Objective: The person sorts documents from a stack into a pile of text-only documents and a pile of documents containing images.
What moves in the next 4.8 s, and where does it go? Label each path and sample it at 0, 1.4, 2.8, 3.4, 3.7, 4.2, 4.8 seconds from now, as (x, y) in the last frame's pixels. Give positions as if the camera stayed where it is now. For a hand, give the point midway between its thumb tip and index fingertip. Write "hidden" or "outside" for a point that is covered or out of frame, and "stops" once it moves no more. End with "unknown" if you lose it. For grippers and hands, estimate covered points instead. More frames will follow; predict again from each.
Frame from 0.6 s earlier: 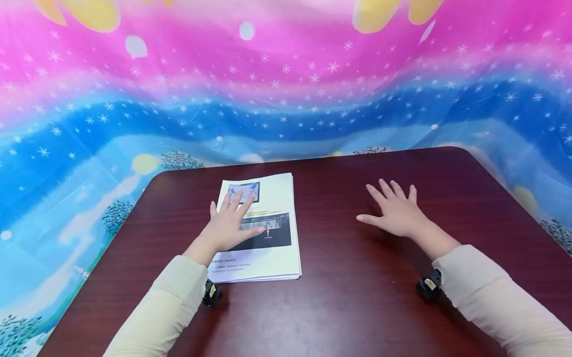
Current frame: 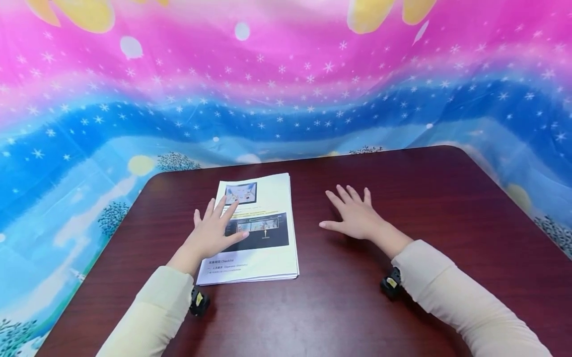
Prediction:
left hand: (244, 217) (221, 227) (210, 226) (208, 229) stops
right hand: (328, 207) (296, 216) (293, 217) (286, 219) (284, 222) (289, 225) (289, 225)

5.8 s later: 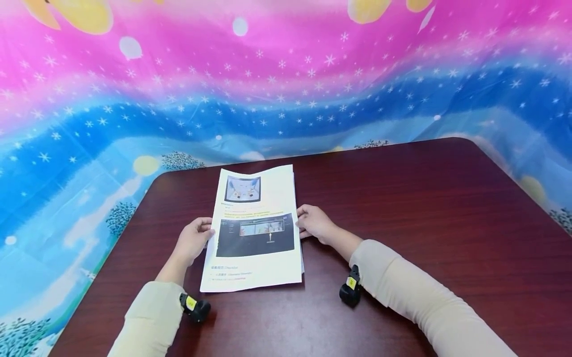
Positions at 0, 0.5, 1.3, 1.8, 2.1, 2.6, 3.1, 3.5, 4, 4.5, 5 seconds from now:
printed sheet with pictures: (256, 224) (266, 222) (284, 218) (296, 215) (305, 210) (320, 205) (333, 207) (344, 208) (352, 211) (360, 213) (360, 212)
left hand: (215, 225) (224, 223) (240, 220) (253, 216) (262, 210) (277, 204) (291, 207) (302, 207) (311, 210) (316, 212) (316, 212)
right hand: (298, 221) (310, 219) (328, 214) (341, 212) (350, 209) (366, 204) (378, 205) (389, 208) (397, 208) (403, 207) (404, 205)

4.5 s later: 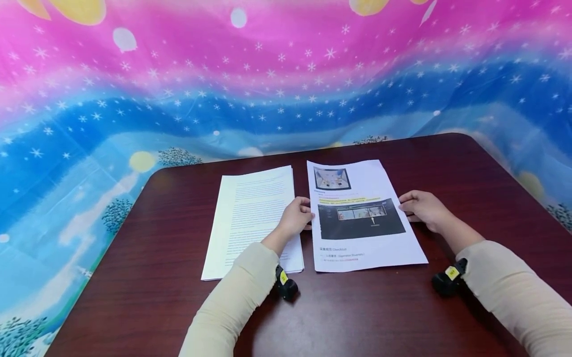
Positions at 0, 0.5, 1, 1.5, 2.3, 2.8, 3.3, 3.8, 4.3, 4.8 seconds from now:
left hand: (316, 208) (316, 208) (315, 208) (311, 209) (301, 211) (290, 215) (280, 216) (269, 218) (258, 222) (244, 225)
right hand: (403, 203) (404, 201) (406, 201) (410, 201) (392, 201) (372, 204) (352, 209) (336, 213) (324, 217) (313, 221)

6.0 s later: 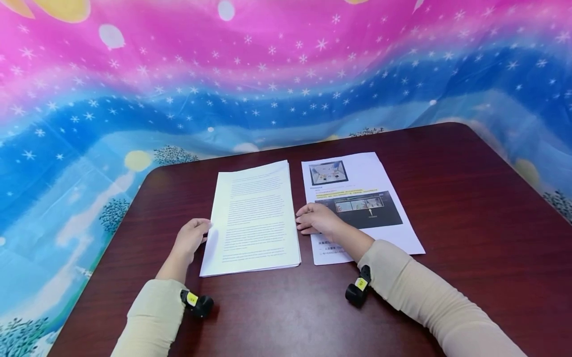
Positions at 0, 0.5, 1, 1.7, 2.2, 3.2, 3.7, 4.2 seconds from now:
text-only printed sheet: (253, 215) (253, 215) (252, 216) (252, 215) (254, 217) (252, 209) (253, 205) (262, 207)

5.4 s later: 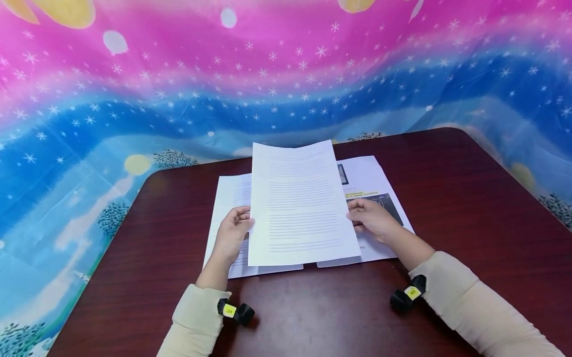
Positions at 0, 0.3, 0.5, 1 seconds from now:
text-only printed sheet: (299, 202) (313, 200) (321, 198) (345, 193)
left hand: (254, 214) (268, 212) (276, 210) (300, 204)
right hand: (349, 213) (364, 210) (371, 209) (397, 207)

